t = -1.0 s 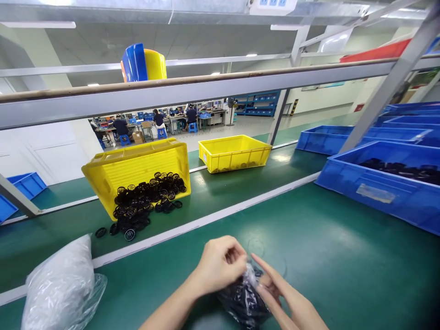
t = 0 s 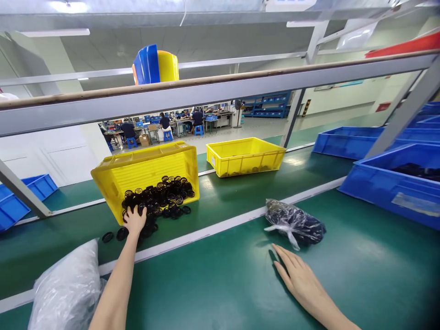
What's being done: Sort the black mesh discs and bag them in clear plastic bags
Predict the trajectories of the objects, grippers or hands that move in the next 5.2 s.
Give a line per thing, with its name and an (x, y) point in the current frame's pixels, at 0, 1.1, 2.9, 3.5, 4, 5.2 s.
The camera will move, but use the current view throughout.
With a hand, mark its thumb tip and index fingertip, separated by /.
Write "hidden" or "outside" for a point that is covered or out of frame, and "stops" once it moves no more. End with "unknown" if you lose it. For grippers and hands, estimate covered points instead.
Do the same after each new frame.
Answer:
black mesh disc: hidden hidden (200, 270) outside stops
black mesh disc: hidden hidden (211, 244) (205, 242) (183, 300) (183, 300)
black mesh disc: hidden hidden (196, 253) (196, 253) (196, 253) (199, 292)
left hand: (144, 208)/(137, 205) (203, 257)/(202, 242) unknown
right hand: (274, 263)/(271, 247) (277, 264)/(272, 252) (206, 285)/(201, 276) (215, 251)/(210, 243) (227, 261)/(219, 252) (202, 283)/(198, 279)

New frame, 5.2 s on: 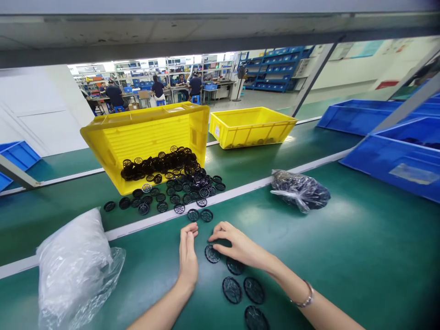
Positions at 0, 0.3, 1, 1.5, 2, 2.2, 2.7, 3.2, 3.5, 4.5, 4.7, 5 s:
black mesh disc: (212, 253) (212, 292) stops
black mesh disc: (206, 215) (206, 215) (209, 267) stops
black mesh disc: (193, 215) (193, 215) (193, 215) (220, 243) (232, 246) (232, 241) (223, 260) (223, 266) stops
black mesh disc: (201, 202) (201, 202) (201, 202) (201, 202) (201, 202) (201, 202) (201, 202) (202, 203) (207, 243) (224, 269) stops
left hand: (189, 232)/(196, 227) (188, 231)/(195, 228) (181, 229)/(190, 227) (181, 230)/(187, 226) (175, 225)/(181, 221) (178, 226)/(185, 223) (184, 226)/(192, 225) (181, 224)/(189, 224) (179, 224)/(188, 223) (164, 221)/(171, 218) stops
right hand: (215, 244)/(210, 241) (209, 221)/(206, 216) (209, 236)/(203, 235) (202, 223)/(198, 223) (226, 252)/(222, 242) (228, 241)/(220, 234) (218, 245)/(215, 250) (202, 208)/(199, 205) (204, 240)/(204, 241) (187, 206)/(182, 202) (186, 203)/(182, 203) (194, 227)/(192, 228)

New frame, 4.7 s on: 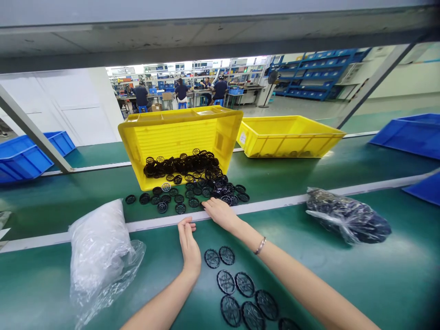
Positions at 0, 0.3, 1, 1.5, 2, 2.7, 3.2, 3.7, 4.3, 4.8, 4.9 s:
black mesh disc: hidden (214, 244) (210, 290) stops
black mesh disc: hidden hidden (193, 205) (204, 240) (210, 266) stops
black mesh disc: hidden hidden (180, 209) (180, 209) (178, 209) (183, 267) stops
black mesh disc: hidden hidden hidden hidden (158, 207) (159, 210) (180, 243) (183, 263) (174, 261) stops
black mesh disc: hidden hidden hidden hidden hidden hidden hidden (213, 206) (193, 256) stops
black mesh disc: hidden hidden hidden hidden hidden hidden hidden hidden (179, 198) (181, 204) (182, 219)
left hand: (186, 223)/(192, 221) (187, 223)/(193, 221) (176, 216)/(184, 216) (177, 216)/(185, 217) (164, 212)/(166, 209) (165, 211)/(163, 202) (187, 247)/(187, 229) (191, 245)/(196, 248) (187, 239)/(197, 236) (173, 226)/(182, 224) (171, 224)/(179, 220)
right hand: (206, 208)/(202, 207) (214, 235)/(212, 236) (199, 210)/(194, 205) (206, 236)/(205, 235) (180, 213)/(179, 210) (200, 235)/(202, 242) (200, 233)/(201, 239) (213, 205)/(211, 203) (199, 237)/(198, 241) (183, 211)/(182, 205) (187, 226)/(186, 220)

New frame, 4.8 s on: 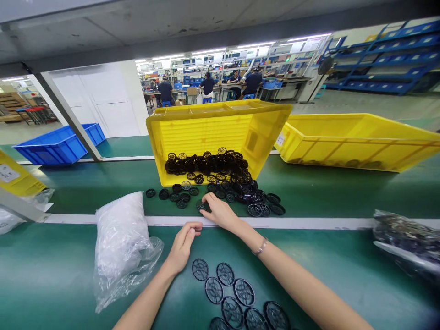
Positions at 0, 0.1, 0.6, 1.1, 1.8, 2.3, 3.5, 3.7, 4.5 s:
black mesh disc: (203, 206) (205, 224) (201, 266) stops
black mesh disc: hidden hidden (210, 195) (221, 242) (215, 277) stops
black mesh disc: hidden hidden hidden hidden (219, 196) (221, 255) (232, 278) stops
black mesh disc: hidden hidden hidden hidden hidden hidden (257, 208) (255, 209) (277, 289)
left hand: (193, 228)/(202, 227) (190, 225)/(199, 222) (199, 233)/(212, 240) stops
right hand: (203, 212)/(202, 206) (207, 230)/(205, 223) (211, 201)/(208, 200) (218, 236)/(216, 236) (217, 198)/(217, 193) (221, 244)/(220, 247) (252, 211)/(252, 207) (253, 213)/(254, 205) (260, 216)/(265, 216)

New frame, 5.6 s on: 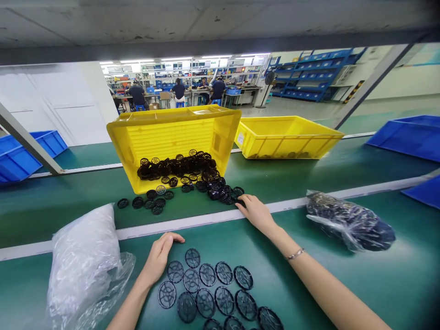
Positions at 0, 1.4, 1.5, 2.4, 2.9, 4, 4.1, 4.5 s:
black mesh disc: hidden (157, 210) (157, 212) (173, 286) stops
black mesh disc: hidden hidden hidden (154, 210) (157, 275) (152, 290) stops
black mesh disc: hidden hidden hidden (144, 206) (144, 206) (165, 265) (164, 268) (164, 268)
left hand: (172, 235)/(183, 241) (164, 230)/(177, 237) (153, 225)/(165, 230) (133, 225)/(145, 228) (134, 226)/(145, 229) stops
right hand: (237, 201)/(237, 199) (159, 207)/(160, 201) (163, 210)/(162, 203) (154, 212)/(155, 216) (158, 261)/(157, 266) (165, 259)/(161, 258) (164, 245)/(161, 248) (170, 198)/(167, 198)

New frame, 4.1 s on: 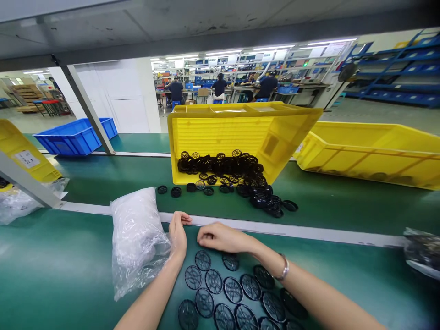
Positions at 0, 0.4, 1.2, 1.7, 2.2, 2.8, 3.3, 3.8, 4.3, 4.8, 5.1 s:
black mesh disc: (208, 191) (209, 190) (213, 238) (220, 260) (220, 260) (220, 260) hidden hidden hidden hidden hidden
black mesh disc: (200, 185) (200, 185) (200, 185) (201, 184) (204, 208) (207, 239) (213, 264) stops
black mesh disc: (191, 188) (191, 188) (191, 188) (191, 188) (191, 188) (191, 188) (190, 187) (197, 211) (191, 264) stops
black mesh disc: hidden hidden hidden hidden hidden hidden hidden (184, 199) (184, 199) (196, 217) (197, 254)
right hand: (203, 237)/(199, 239) (210, 194)/(206, 194) (213, 239)/(208, 233) (203, 191)/(200, 186) (204, 207)/(201, 203) (206, 241)/(202, 237) (191, 190)/(189, 187) (199, 208)/(196, 208) (189, 215)/(189, 215) (193, 211)/(192, 213) (195, 241)/(194, 241)

